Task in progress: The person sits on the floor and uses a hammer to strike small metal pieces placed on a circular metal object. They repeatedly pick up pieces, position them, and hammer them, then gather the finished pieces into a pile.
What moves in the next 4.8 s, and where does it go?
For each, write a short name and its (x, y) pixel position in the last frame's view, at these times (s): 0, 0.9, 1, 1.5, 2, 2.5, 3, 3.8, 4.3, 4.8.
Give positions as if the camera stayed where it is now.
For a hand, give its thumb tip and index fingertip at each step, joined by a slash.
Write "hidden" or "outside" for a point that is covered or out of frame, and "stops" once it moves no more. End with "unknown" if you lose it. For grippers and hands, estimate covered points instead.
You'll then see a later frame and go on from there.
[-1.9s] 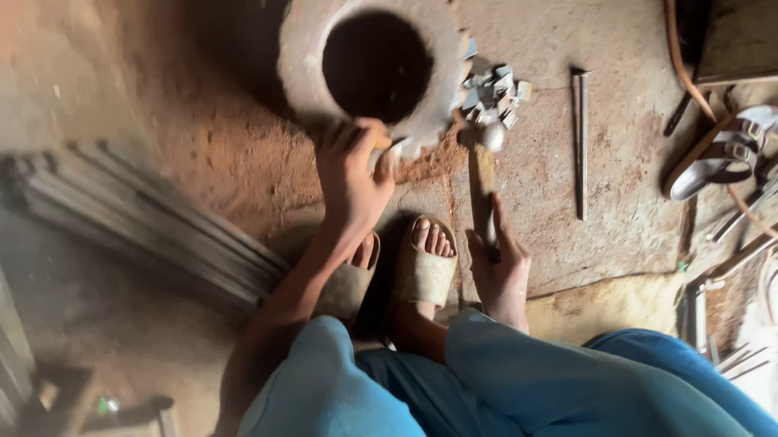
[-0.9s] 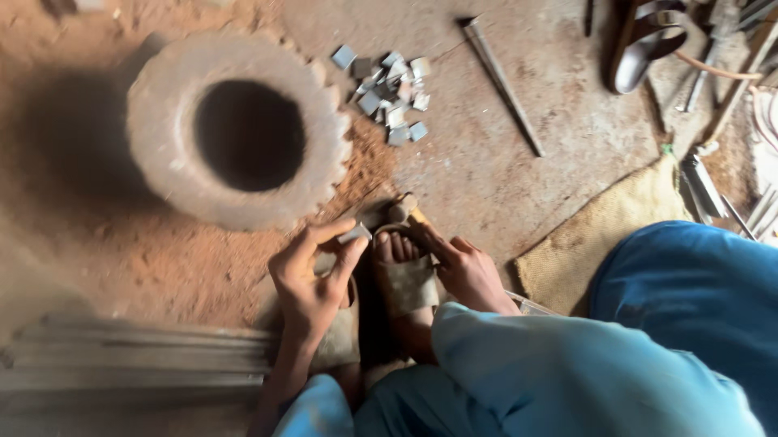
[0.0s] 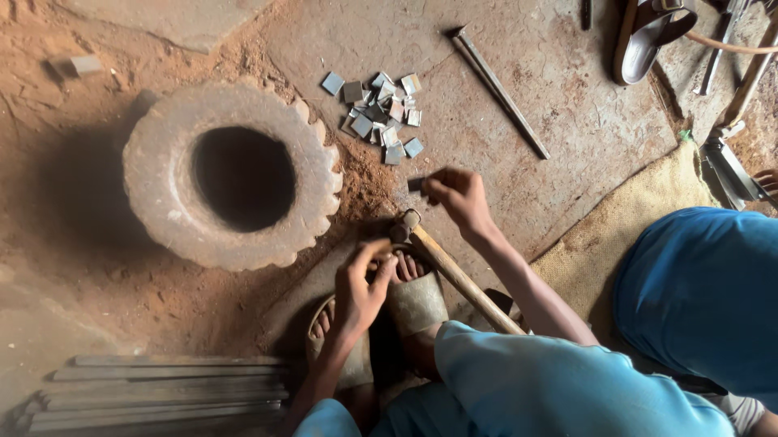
small blue-grey square metal plate: (413, 147) (407, 131) (406, 130) hidden hidden hidden hidden hidden hidden hidden
small grey square metal plate: (394, 154) (394, 154) (394, 154) (398, 151) (412, 149) hidden hidden hidden hidden hidden
right hand: (428, 181)/(422, 180) (410, 134)/(419, 130) (406, 135)/(416, 129) (397, 163)/(408, 155) (418, 142)/(428, 146) (420, 90)/(424, 84) (366, 84)/(356, 72) (348, 64)/(333, 50) (345, 92)/(343, 72) (391, 67)/(390, 66)

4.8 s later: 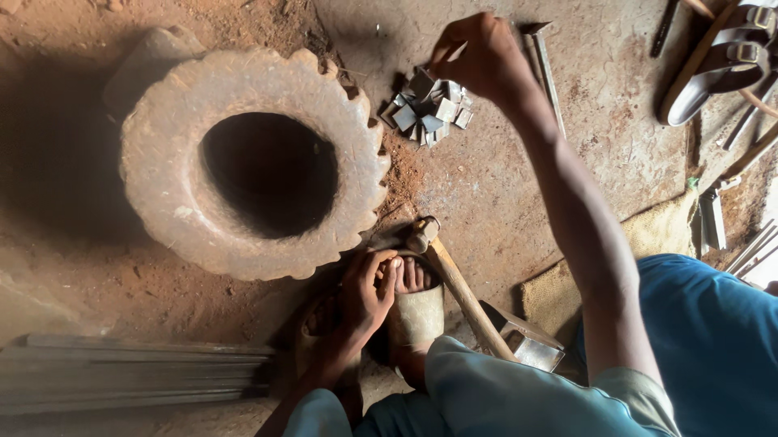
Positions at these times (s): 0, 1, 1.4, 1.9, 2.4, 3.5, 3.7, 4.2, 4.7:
right hand: (441, 50)/(440, 49) (438, 107)/(444, 89) (451, 108)/(471, 53) (378, 119)/(397, 61) (457, 120)/(464, 102) (467, 115)/(470, 98) (464, 121)/(469, 107) (451, 90)/(442, 73) (461, 96)/(452, 72)

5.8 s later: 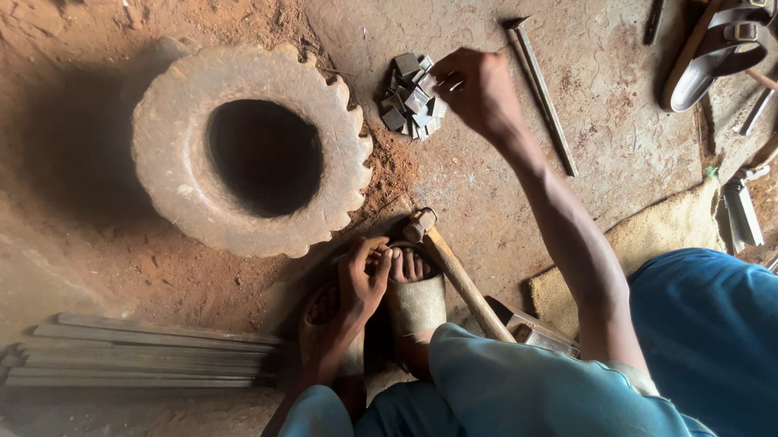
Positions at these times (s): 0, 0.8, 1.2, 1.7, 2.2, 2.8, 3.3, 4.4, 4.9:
right hand: (444, 78)/(438, 73) (404, 57)/(412, 44) (404, 57)/(410, 48) (404, 78)/(410, 66) (441, 42)/(450, 40) (405, 105)/(423, 86) (431, 64)/(427, 62) (402, 76)/(404, 63) (407, 86)/(406, 69)

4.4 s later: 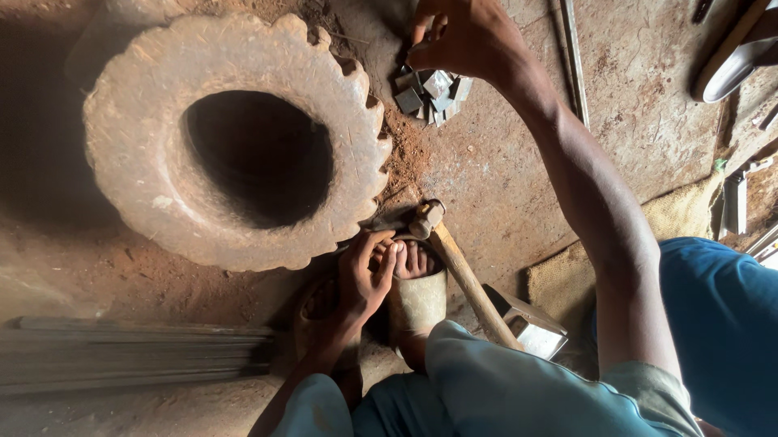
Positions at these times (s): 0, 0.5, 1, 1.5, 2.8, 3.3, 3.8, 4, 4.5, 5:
wooden-handled hammer: (462, 274) (462, 274) (462, 274) (462, 274) (462, 274) (462, 274) (450, 246) (454, 258) (459, 243) (452, 249)
square metal rod: (574, 51) (574, 51) (574, 51) (574, 51) (533, 117) (439, 165) (313, 236) (286, 275) (209, 403) outside
small rusty square metal plate: hidden hidden hidden hidden (545, 11) (507, 44) (324, 136) (286, 178) (251, 313) (253, 421)
left hand: (395, 245)/(391, 232) (397, 245)/(393, 233) (395, 252)/(393, 241) (404, 247)/(402, 234) (386, 252)/(387, 239) (410, 286)/(414, 274) (309, 318)/(321, 307) (284, 366)/(280, 332) outside outside
right hand: (414, 53)/(418, 36) (419, 64)/(420, 44) (428, 19)/(434, 19) (396, 116)/(419, 35) (530, 161)/(528, 158) (396, 275)/(412, 255) (451, 272)/(463, 254) (476, 311)/(468, 284) (482, 306)/(476, 278) (473, 300)/(469, 272)

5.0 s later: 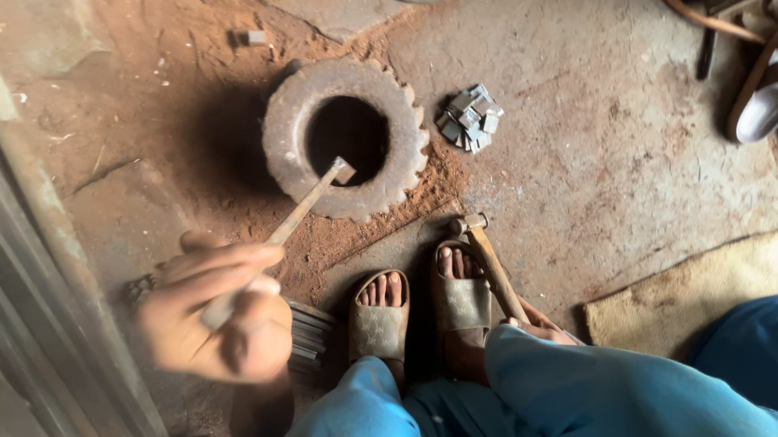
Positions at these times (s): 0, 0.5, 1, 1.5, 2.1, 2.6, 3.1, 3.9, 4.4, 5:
wooden-handled hammer: (494, 271) (492, 262) (490, 235) (549, 193) (453, 156) (443, 163) (464, 144) (457, 177) (478, 216) (482, 225)
square metal rod: (286, 229) (336, 224) (337, 210) (308, 209) (293, 200) (313, 203) (312, 199) (296, 178) (284, 198) (312, 233)
small rusty square metal plate: (343, 170) (393, 152) (405, 137) (392, 125) hidden hidden hidden hidden (416, 133) (416, 133)
left hand: (248, 278)/(239, 259) (283, 271)/(257, 254) (297, 263)/(283, 285) (283, 244)/(249, 281) (265, 217)/(245, 266) (281, 221)/(257, 264) (280, 205)/(256, 254) (196, 202)/(208, 227) (150, 239)/(180, 269) (174, 236)/(197, 270)
right hand: (515, 320)/(512, 299) (501, 315)/(503, 282) (505, 288)/(510, 257) (537, 257)/(575, 224) (508, 215)/(507, 194) (488, 214)/(492, 182) (498, 196)/(498, 178) (499, 219)/(515, 190) (491, 271)/(511, 235) (466, 232)/(472, 201)

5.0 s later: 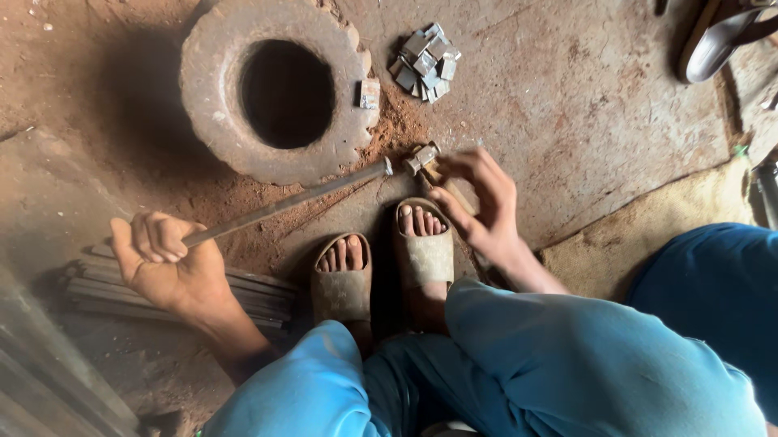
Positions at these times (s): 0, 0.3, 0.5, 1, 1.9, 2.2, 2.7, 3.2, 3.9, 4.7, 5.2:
wooden-handled hammer: (450, 197) (450, 197) (450, 197) (450, 197) (450, 197) (450, 197) (450, 197) (450, 197) (450, 197) (380, 151) (416, 158)
square metal rod: (274, 210) (284, 227) (288, 218) (322, 195) (346, 236) (325, 216) (316, 209) (315, 211) (312, 199) (319, 201) (329, 208)
small rusty square metal plate: (370, 93) (370, 93) (370, 93) (370, 93) (370, 93) (370, 93) (423, 93) hidden hidden hidden hidden
left hand: (112, 222)/(144, 258) (122, 227)/(159, 259) (139, 228)/(170, 253) (227, 242)/(239, 244) (291, 307)/(313, 283) (312, 276)/(325, 273) (313, 276)/(326, 270) (311, 275)/(318, 263) (302, 269)/(312, 262) (297, 262)/(306, 271) (296, 255)/(305, 262)
right hand: (436, 201)/(442, 167) (387, 207)/(391, 181) (392, 197)/(397, 175) (410, 154)/(407, 148) (391, 164)/(384, 157) (387, 132)/(384, 111) (442, 93)/(433, 92) (467, 124)/(466, 122) (468, 202)/(475, 184) (456, 211)/(465, 176) (488, 201)/(487, 186)

